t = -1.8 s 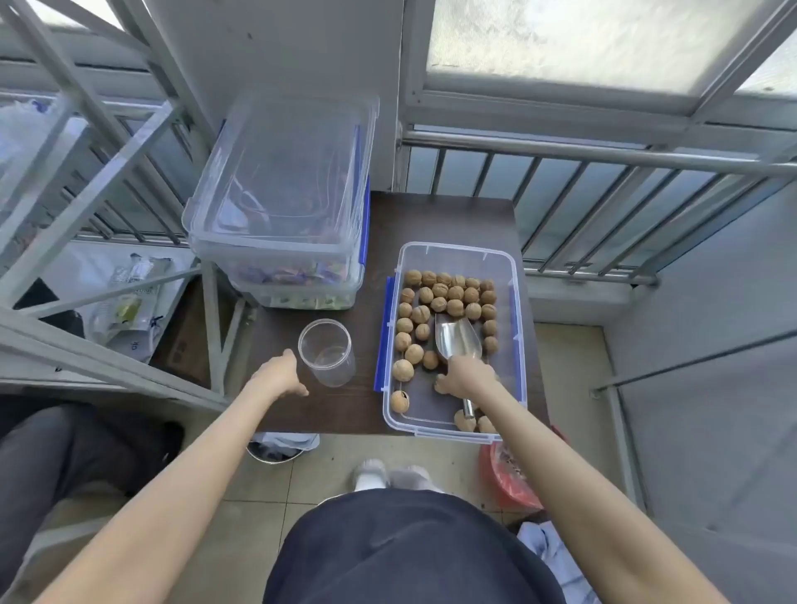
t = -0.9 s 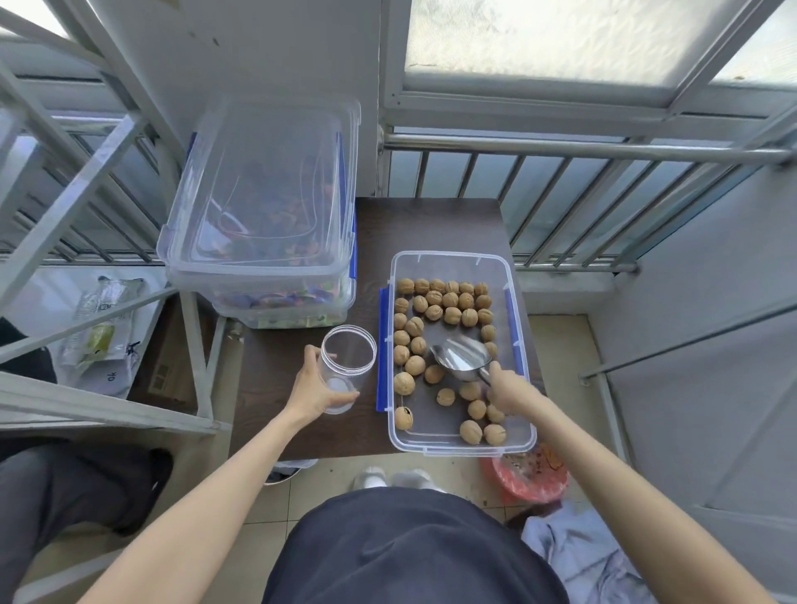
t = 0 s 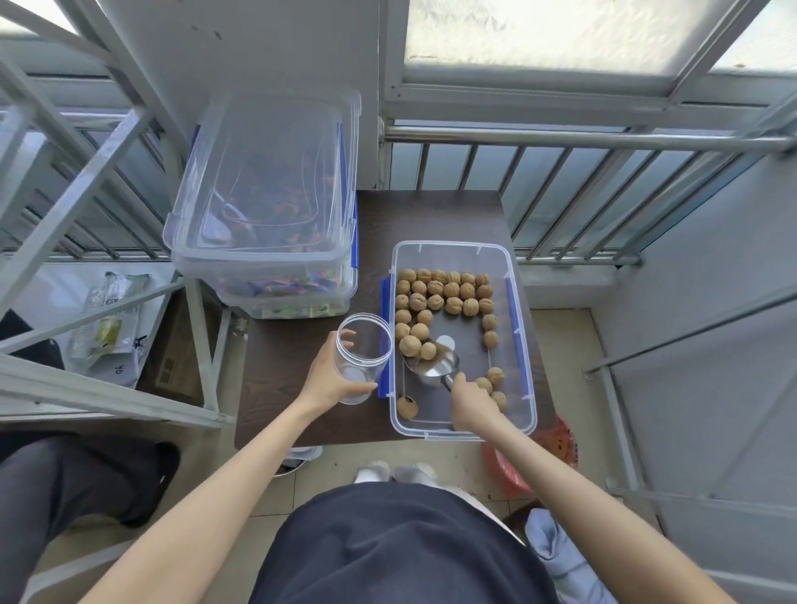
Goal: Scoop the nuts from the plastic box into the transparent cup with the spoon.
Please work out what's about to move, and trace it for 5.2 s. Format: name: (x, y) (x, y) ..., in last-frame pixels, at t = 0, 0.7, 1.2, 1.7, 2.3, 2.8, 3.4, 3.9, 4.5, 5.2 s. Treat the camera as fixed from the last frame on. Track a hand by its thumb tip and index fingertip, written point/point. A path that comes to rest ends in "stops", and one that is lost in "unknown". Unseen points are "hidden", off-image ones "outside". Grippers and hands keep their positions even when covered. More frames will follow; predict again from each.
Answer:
transparent plastic cup: (361, 352) (359, 332) (365, 328) (374, 326) (367, 329) (374, 325) (377, 325) (370, 316) stops
metal scoop: (436, 366) (427, 320) (447, 313) (425, 321) (469, 340) (476, 349) (446, 302) (455, 304) (442, 312) (442, 308)
left hand: (375, 386)/(356, 337) (371, 363)/(353, 316) (374, 359)/(355, 313) (382, 355)/(371, 303) (378, 361)/(365, 314) (388, 356)/(374, 308) (389, 354)/(375, 302) (382, 349)/(369, 299) (385, 347)/(373, 300) (389, 341)/(371, 301)
right hand: (463, 399)/(460, 387) (432, 352)/(438, 346) (472, 352)/(476, 349) (481, 329)/(477, 320) (524, 350)/(531, 357) (502, 371)/(495, 376) (453, 339)/(465, 325) (471, 343)/(474, 344) (487, 344)/(495, 342) (499, 314)/(505, 312)

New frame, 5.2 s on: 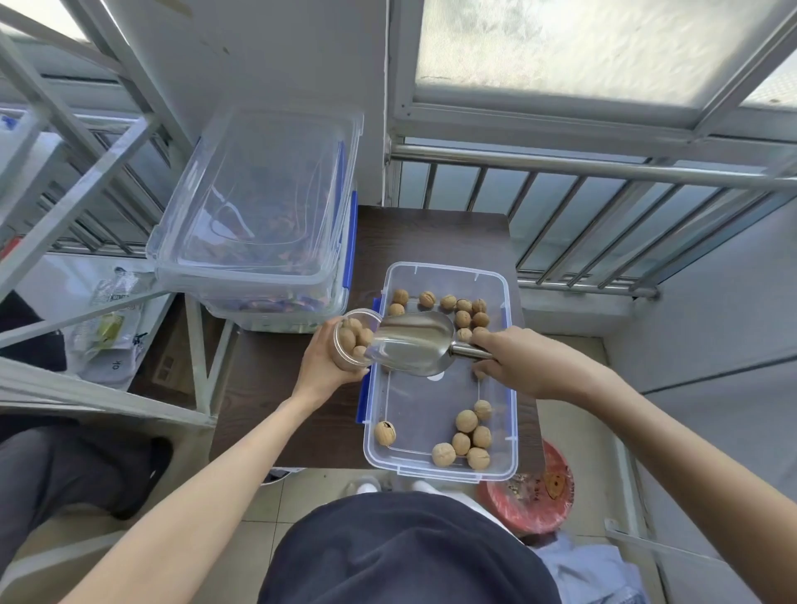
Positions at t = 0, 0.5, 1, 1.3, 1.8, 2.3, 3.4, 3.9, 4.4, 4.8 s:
metal scoop: (418, 345) (420, 392) (419, 332) (417, 321) (436, 316) (429, 342) (413, 344) (420, 336) (416, 313) (439, 334)
left hand: (369, 369)/(354, 327) (360, 373)/(333, 327) (370, 379)/(349, 329) (370, 380)/(351, 328) (367, 379)/(353, 327) (368, 370)/(352, 322) (364, 372)/(341, 326) (362, 372)/(339, 328) (367, 368)/(351, 321) (364, 367)/(337, 325)
right hand: (477, 358)/(485, 355) (460, 414)/(458, 424) (433, 367)/(436, 364) (423, 360)/(429, 357) (446, 362)/(451, 362) (473, 384)/(479, 381) (463, 364)/(476, 363) (481, 355)/(482, 344) (481, 330)/(481, 321) (491, 363)/(492, 358)

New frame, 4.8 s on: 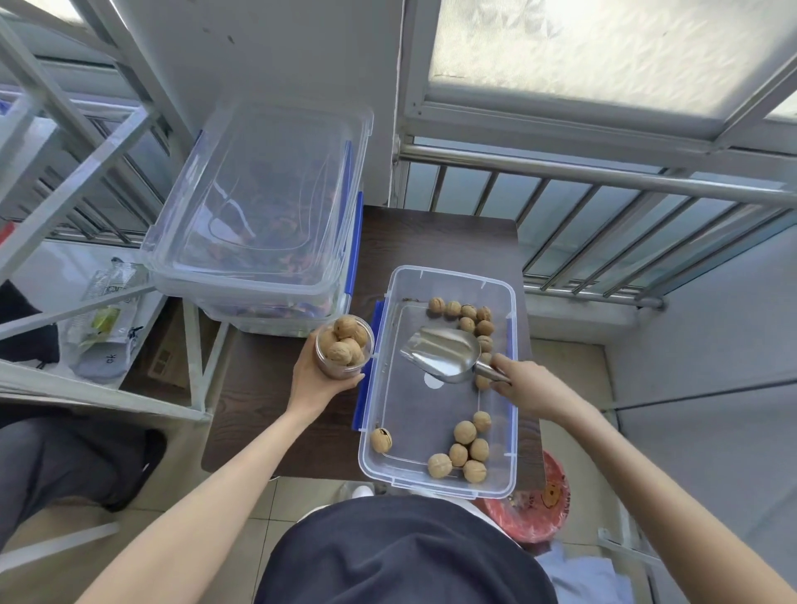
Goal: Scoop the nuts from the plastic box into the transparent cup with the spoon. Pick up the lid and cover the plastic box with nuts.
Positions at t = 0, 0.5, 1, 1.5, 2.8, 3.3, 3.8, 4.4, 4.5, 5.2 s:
transparent plastic cup: (342, 347) (330, 366) (328, 374) stops
metal scoop: (446, 355) (433, 355) (426, 349) stops
clear plastic box lid: (264, 197) (264, 197) (264, 197) (264, 197) (309, 158) (398, 215) (460, 290) (474, 396) (463, 397) (445, 380)
left hand: (364, 380)/(338, 334) (356, 394)/(321, 354) (356, 409)/(316, 375) (282, 362)/(288, 357) (252, 224)/(250, 227) unknown
right hand: (497, 382)/(498, 376) (442, 396)/(454, 388) (428, 403)/(449, 375) (422, 359)/(423, 358) (365, 71)/(385, 57) (487, 223)/(493, 252) (548, 281)/(533, 299) (542, 349)/(542, 369) (532, 350)/(533, 369) (508, 345)/(518, 355)

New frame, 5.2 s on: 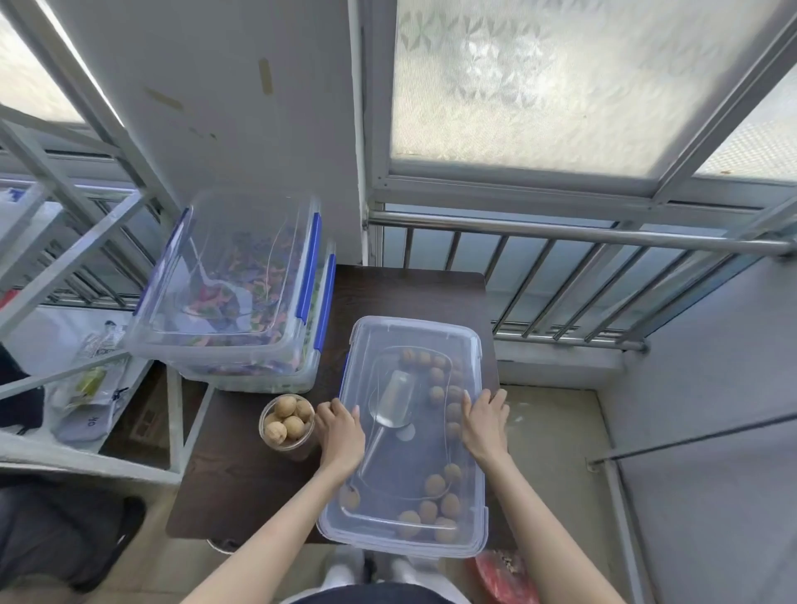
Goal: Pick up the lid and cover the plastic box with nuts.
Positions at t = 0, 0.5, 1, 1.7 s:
left hand: (352, 407)/(338, 408) (354, 410)/(339, 410) (360, 402)/(335, 404) (378, 437)/(357, 436)
right hand: (468, 393)/(480, 403) (469, 397)/(482, 406) (475, 398)/(495, 391) (474, 396)/(492, 402)

